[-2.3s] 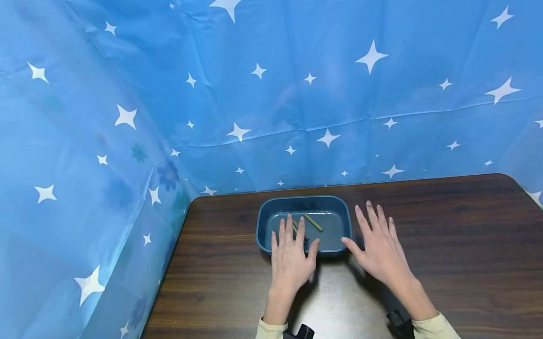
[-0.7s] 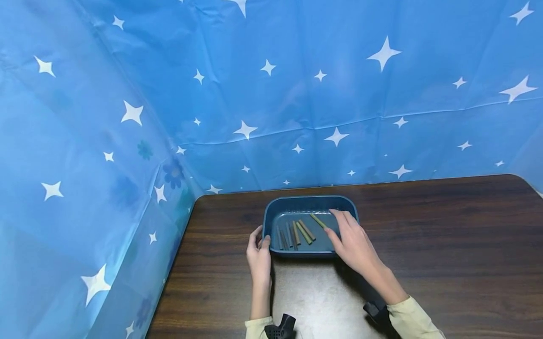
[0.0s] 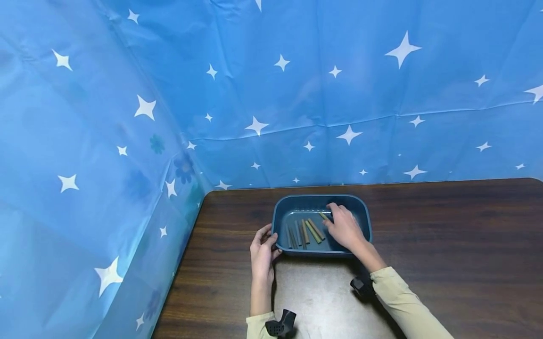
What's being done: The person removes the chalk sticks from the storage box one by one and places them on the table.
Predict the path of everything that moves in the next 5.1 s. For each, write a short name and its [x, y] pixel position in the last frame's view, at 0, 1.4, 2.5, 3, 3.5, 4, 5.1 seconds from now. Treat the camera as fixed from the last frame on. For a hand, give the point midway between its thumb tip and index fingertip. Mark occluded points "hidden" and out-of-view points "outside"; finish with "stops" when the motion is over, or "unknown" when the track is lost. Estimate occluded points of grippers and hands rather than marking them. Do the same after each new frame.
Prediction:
pale green chalk stick: [328, 220] [321, 226] [350, 211] [378, 209] [399, 214] [413, 220] [419, 237]
right hand: [315, 210] [308, 217] [336, 199] [363, 196] [383, 201] [395, 209] [403, 226]

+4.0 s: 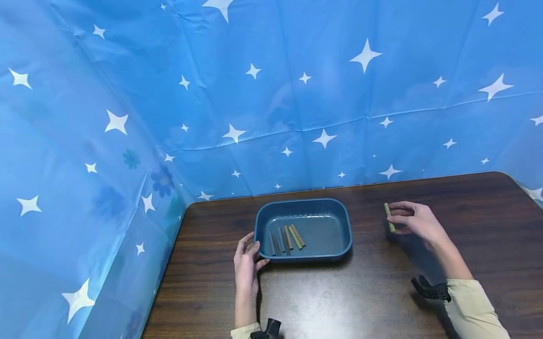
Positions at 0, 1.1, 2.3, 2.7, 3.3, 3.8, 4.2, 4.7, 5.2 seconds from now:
pale green chalk stick: [389, 218] [398, 233] stops
right hand: [373, 208] [382, 223] [383, 218] [370, 205] [348, 200] [328, 207] [313, 210] [302, 212] [291, 217]

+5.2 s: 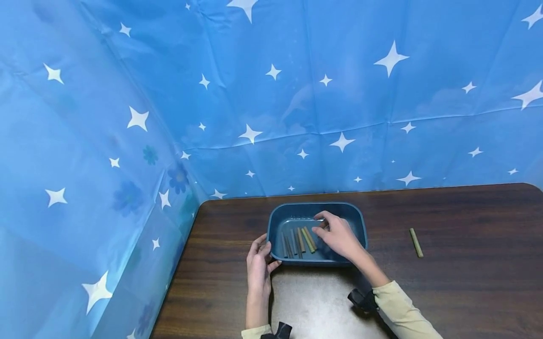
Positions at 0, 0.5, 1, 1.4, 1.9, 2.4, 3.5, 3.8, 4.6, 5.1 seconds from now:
tan chalk stick: [311, 238] [311, 238] [309, 235] [308, 236] [307, 236] [312, 233] [349, 220] [364, 217] [399, 220] [412, 226]
right hand: [304, 220] [302, 226] [300, 226] [297, 229] [297, 227] [301, 223] [336, 207] [350, 206] [383, 209] [395, 217]

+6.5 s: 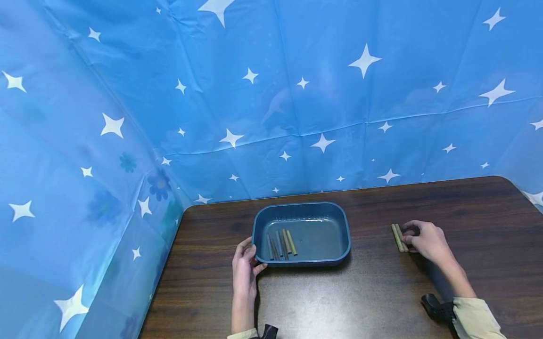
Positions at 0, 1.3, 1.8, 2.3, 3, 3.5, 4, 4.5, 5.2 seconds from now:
right hand: [388, 228] [371, 211] [350, 209] [330, 211] [302, 221] [290, 229] [282, 235] stops

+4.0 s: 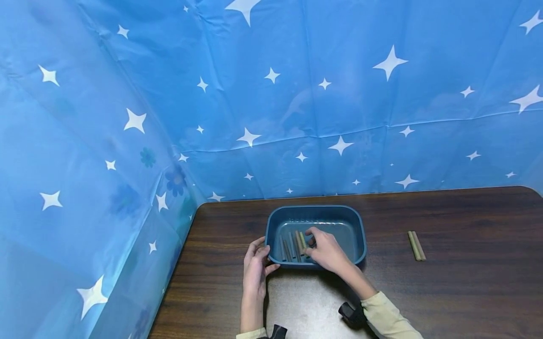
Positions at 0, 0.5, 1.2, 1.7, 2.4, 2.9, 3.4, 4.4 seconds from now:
yellow-green chalk stick: [304, 243] [303, 242] [301, 241] [300, 240] [301, 241] [303, 237] [315, 233] [349, 227]
right hand: [295, 237] [291, 236] [292, 235] [290, 232] [292, 229] [292, 225] [303, 220] [335, 214]

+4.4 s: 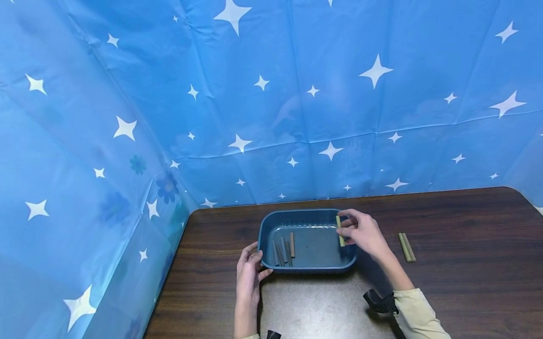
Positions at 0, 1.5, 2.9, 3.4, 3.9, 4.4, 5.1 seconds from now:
yellow-green chalk stick: [340, 231] [374, 235] [409, 242] [414, 246] stops
right hand: [326, 218] [359, 221] [394, 230] [398, 232] [398, 233] [398, 231] [398, 225]

